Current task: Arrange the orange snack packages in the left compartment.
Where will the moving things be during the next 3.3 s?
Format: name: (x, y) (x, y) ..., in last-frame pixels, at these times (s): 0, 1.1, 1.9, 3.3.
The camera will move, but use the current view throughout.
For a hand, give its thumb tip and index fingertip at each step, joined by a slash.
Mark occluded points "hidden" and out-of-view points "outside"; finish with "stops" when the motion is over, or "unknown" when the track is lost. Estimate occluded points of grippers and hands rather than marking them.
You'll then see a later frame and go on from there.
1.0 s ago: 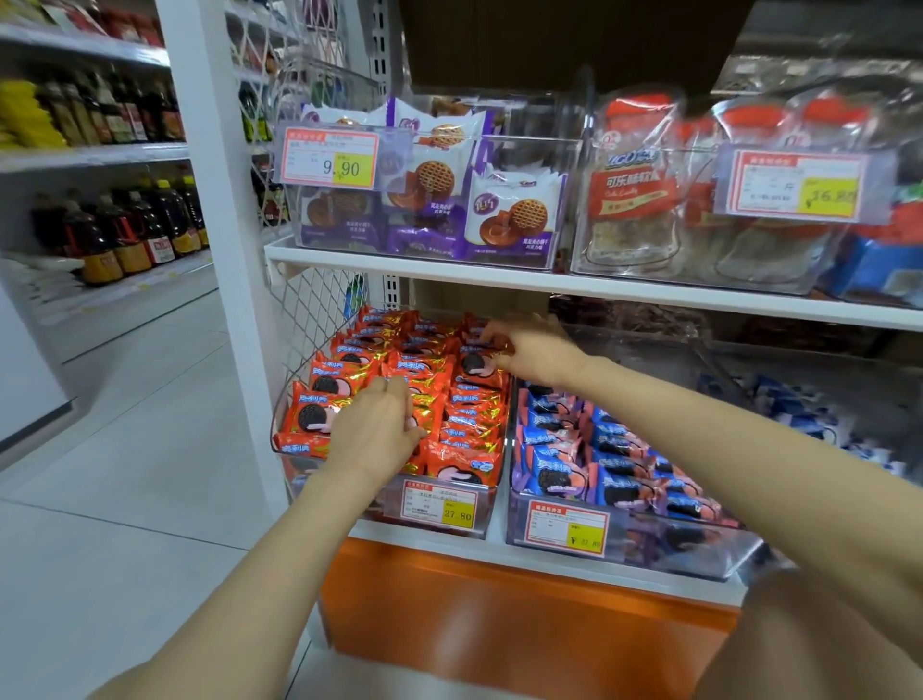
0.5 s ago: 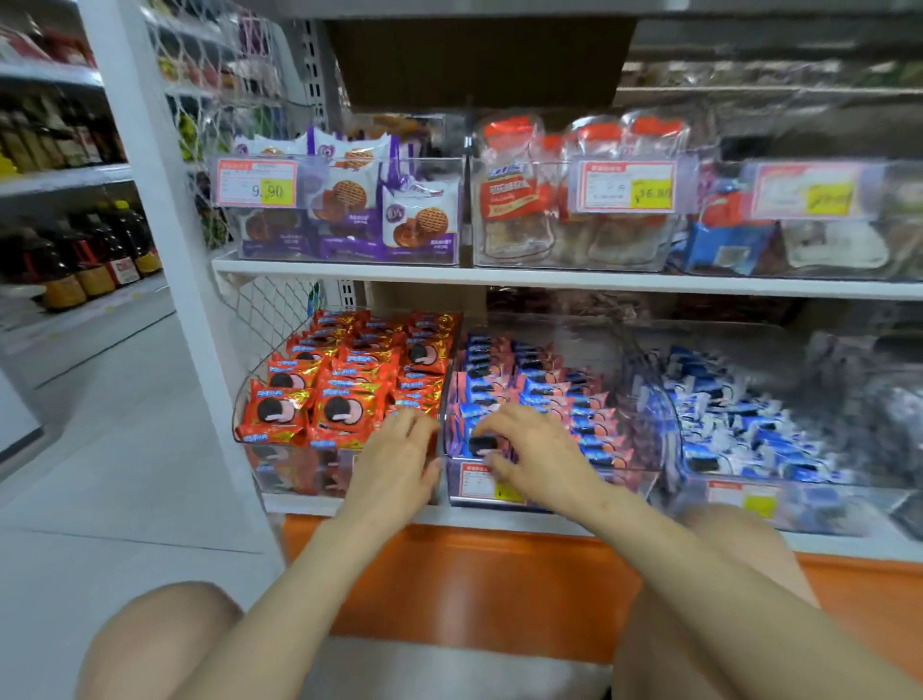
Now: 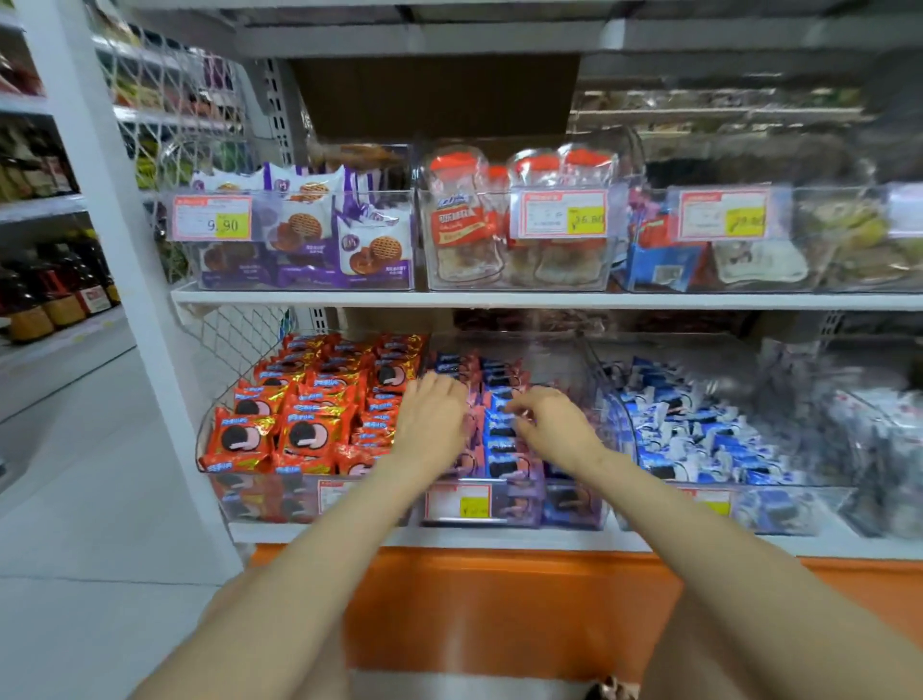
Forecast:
left hand: (461, 406)/(465, 380) (443, 397)/(434, 380) (446, 379)/(446, 366) (451, 454)/(457, 459)
right hand: (515, 421)/(506, 412) (484, 394)/(482, 391) (519, 403)/(528, 400) (526, 349)/(515, 378)

